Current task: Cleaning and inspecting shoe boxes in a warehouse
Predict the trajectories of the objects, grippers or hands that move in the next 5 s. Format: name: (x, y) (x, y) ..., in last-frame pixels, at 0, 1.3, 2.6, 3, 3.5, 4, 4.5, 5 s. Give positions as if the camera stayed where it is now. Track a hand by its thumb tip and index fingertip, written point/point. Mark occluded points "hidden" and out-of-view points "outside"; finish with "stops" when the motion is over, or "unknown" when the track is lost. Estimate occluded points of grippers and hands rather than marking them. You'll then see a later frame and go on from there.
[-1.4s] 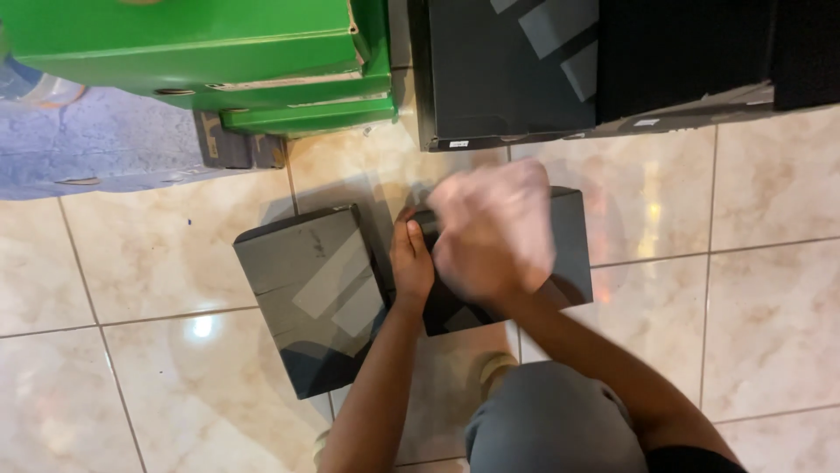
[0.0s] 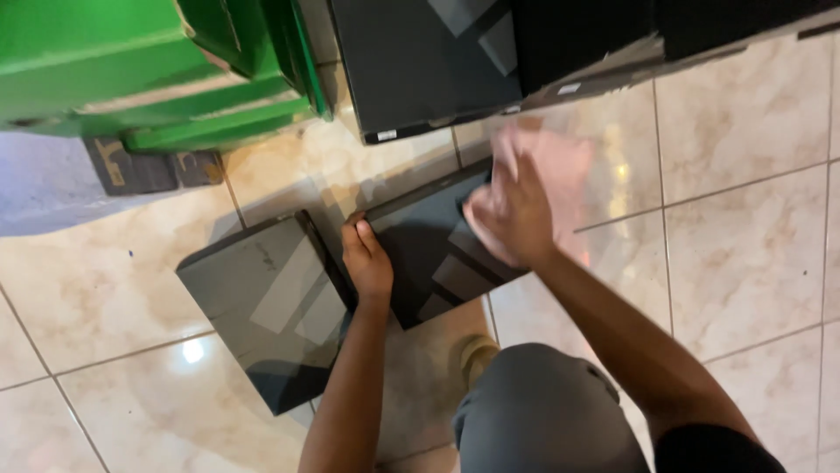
pink cleaning cloth: (545, 184) (528, 308) (459, 168) (574, 270) (547, 301) (542, 346) (396, 364) (374, 359)
black Adidas shoe box: (444, 243) (518, 213) (460, 233) (496, 234) (505, 230) (439, 278) (260, 352) (258, 350)
left hand: (361, 221)/(362, 211) (449, 236)/(437, 211) (386, 291)/(373, 225) (441, 287)/(449, 234) (473, 259)/(418, 218) (385, 352)/(330, 295) (243, 419)/(216, 381) (244, 402)/(237, 366)
right hand: (473, 198)/(492, 155) (525, 285)/(524, 280) (436, 183)/(440, 152) (571, 254)/(556, 246) (529, 254)/(535, 229) (502, 328)/(497, 299) (363, 374)/(331, 310) (347, 362)/(331, 299)

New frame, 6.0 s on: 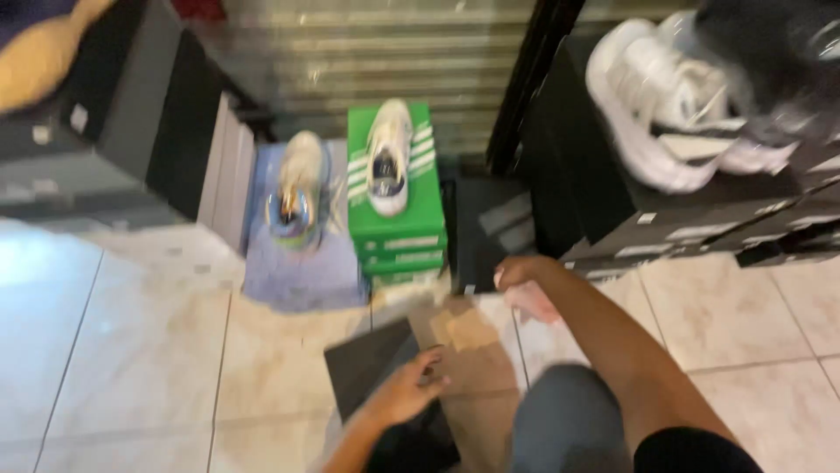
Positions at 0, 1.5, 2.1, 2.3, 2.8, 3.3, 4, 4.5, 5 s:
pink cleaning cloth: (532, 301) (601, 379) (565, 417) (609, 381) (545, 340) (533, 361) (600, 352) (590, 381) (584, 400)
black Adidas shoe box: (496, 230) (542, 362) (568, 374) (557, 372) (555, 385) (552, 382) (560, 382) (576, 372) (576, 377)
left hand: (448, 390)/(442, 362) (490, 407)/(472, 388) (511, 409)/(494, 395) (507, 414)/(494, 397) (500, 421)/(492, 427) (499, 421)/(492, 426) (500, 413)/(487, 404) (511, 404)/(499, 396) (505, 397)/(501, 384)
right hand: (507, 296)/(502, 276) (576, 338)/(581, 327) (518, 407)/(512, 381) (555, 359)/(560, 340) (511, 346)/(517, 350) (495, 378)/(500, 389) (578, 324)/(584, 338) (558, 379)/(554, 351) (549, 395)/(568, 380)

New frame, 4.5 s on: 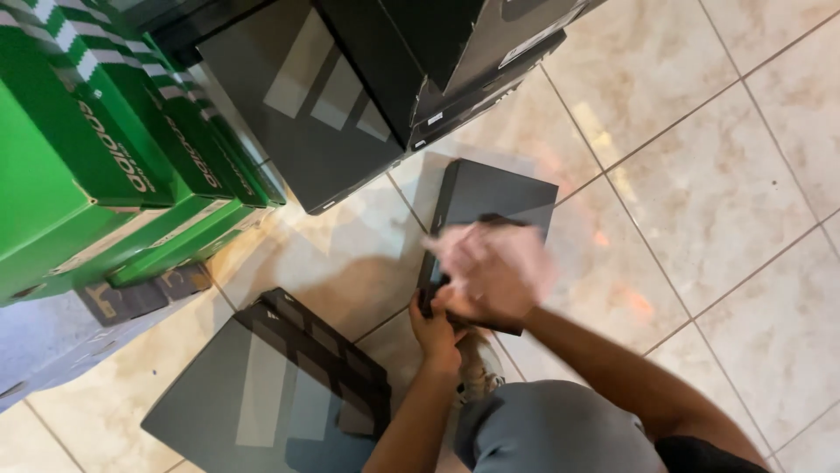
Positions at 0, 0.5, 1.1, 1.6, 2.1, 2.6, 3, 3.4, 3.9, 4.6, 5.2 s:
pink cleaning cloth: (505, 256) (507, 265) (513, 277) (535, 240) (516, 300) (513, 300) (574, 246) (463, 218) (414, 206) (412, 260) (408, 266)
black Adidas shoe box: (488, 239) (490, 241) (482, 238) (489, 227) (496, 221) (496, 218) (524, 243) (498, 248) (469, 247) (467, 249) (464, 241)
left hand: (433, 298)/(419, 291) (425, 289)/(417, 275) (463, 274)/(444, 243) (476, 286)/(457, 248) (487, 283)/(461, 248) (484, 279)/(457, 242) (483, 291)/(478, 245) (414, 250)/(409, 218) (391, 249)/(372, 226) (390, 246)/(373, 224) (382, 238)/(367, 221)
right hand: (469, 268)/(451, 239) (467, 279)/(484, 249) (509, 269)/(531, 250) (545, 220)/(540, 220) (526, 302)/(510, 293) (527, 291)/(514, 284) (591, 224)/(570, 224) (456, 293)/(465, 296) (393, 256)/(395, 222) (406, 332)/(393, 310) (410, 319)/(396, 292)

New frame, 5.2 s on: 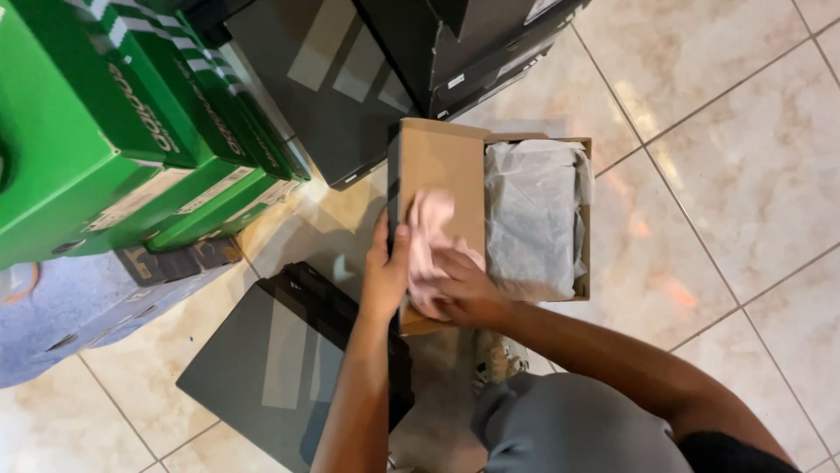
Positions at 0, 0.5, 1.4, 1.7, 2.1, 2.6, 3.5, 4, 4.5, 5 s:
pink cleaning cloth: (433, 247) (678, 313) (641, 346) (528, 398) (421, 418) (408, 416) (457, 260) (470, 193) (490, 267) (489, 313)
black Adidas shoe box: (488, 221) (542, 214) (505, 269) (358, 366) (266, 438) (281, 433) (206, 374) stops
black Adidas shoe box: (322, 81) (322, 81) (322, 81) (322, 81) (322, 81) (322, 81) (322, 81) (351, 119) (403, 170) (427, 213)
left hand: (407, 218)/(393, 202) (517, 248)/(484, 207) (462, 334)/(419, 293) (331, 467)/(300, 413) outside outside outside (378, 183)/(375, 176) (366, 149)/(312, 93) (378, 175)/(345, 136)
right hand: (434, 299)/(421, 273) (648, 273)/(656, 279) (590, 311)/(577, 289) (502, 412)/(495, 372) (419, 450)/(387, 423) (403, 460)/(347, 377) (415, 248)/(391, 194) (409, 218)/(416, 208) (477, 234)/(469, 241) (483, 267)/(477, 277)

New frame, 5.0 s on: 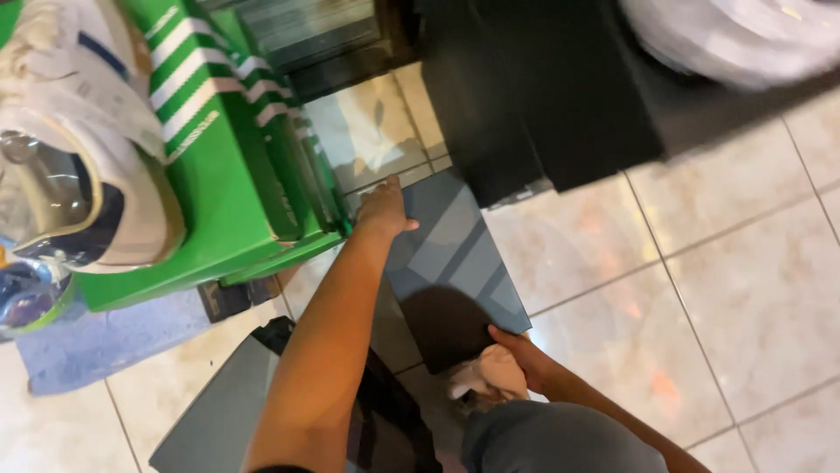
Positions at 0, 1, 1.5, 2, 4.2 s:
pink cleaning cloth: (492, 374) (600, 360) (578, 280) (543, 259) (593, 301)
black Adidas shoe box: (449, 269) (508, 294) (522, 298) stops
left hand: (411, 228)/(388, 187) (454, 271)/(425, 248) (456, 276)/(433, 271) (456, 272)/(442, 267) (465, 272)/(459, 259)
right hand: (493, 330)/(485, 337) (583, 324)/(575, 323) (528, 292)/(543, 259) (507, 256)/(512, 231) (549, 309)/(566, 278)

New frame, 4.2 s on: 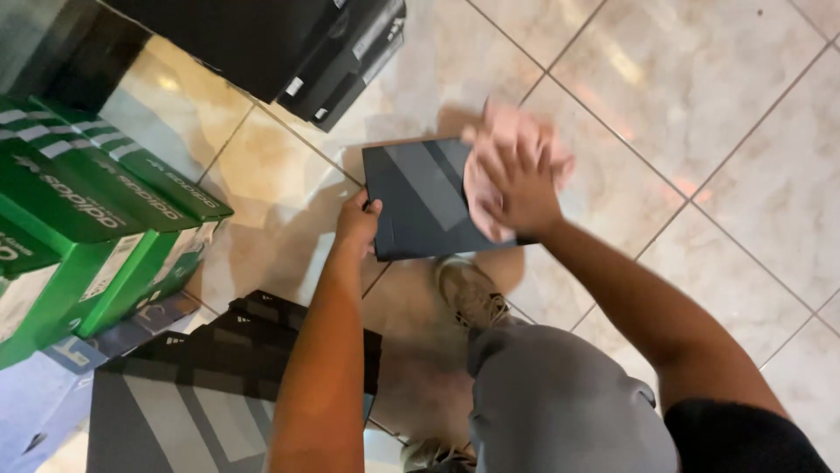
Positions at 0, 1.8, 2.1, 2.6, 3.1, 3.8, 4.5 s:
pink cleaning cloth: (512, 164) (452, 247) (507, 152) (573, 191) (506, 225) (536, 228) (487, 212)
black Adidas shoe box: (449, 197) (459, 130) (461, 137) (481, 139) (469, 140) (470, 163) (468, 146)
left hand: (382, 201)/(373, 190) (412, 210)/(386, 145) (420, 216)/(389, 152) (480, 249)/(456, 203) (494, 199)/(507, 178) (496, 211)/(512, 189) (441, 172)/(400, 134)
right hand: (474, 196)/(476, 155) (460, 242)/(473, 224) (504, 145)/(523, 130) (574, 175)/(604, 174) (523, 212)/(512, 215) (544, 202)/(533, 206) (497, 195)/(489, 186)

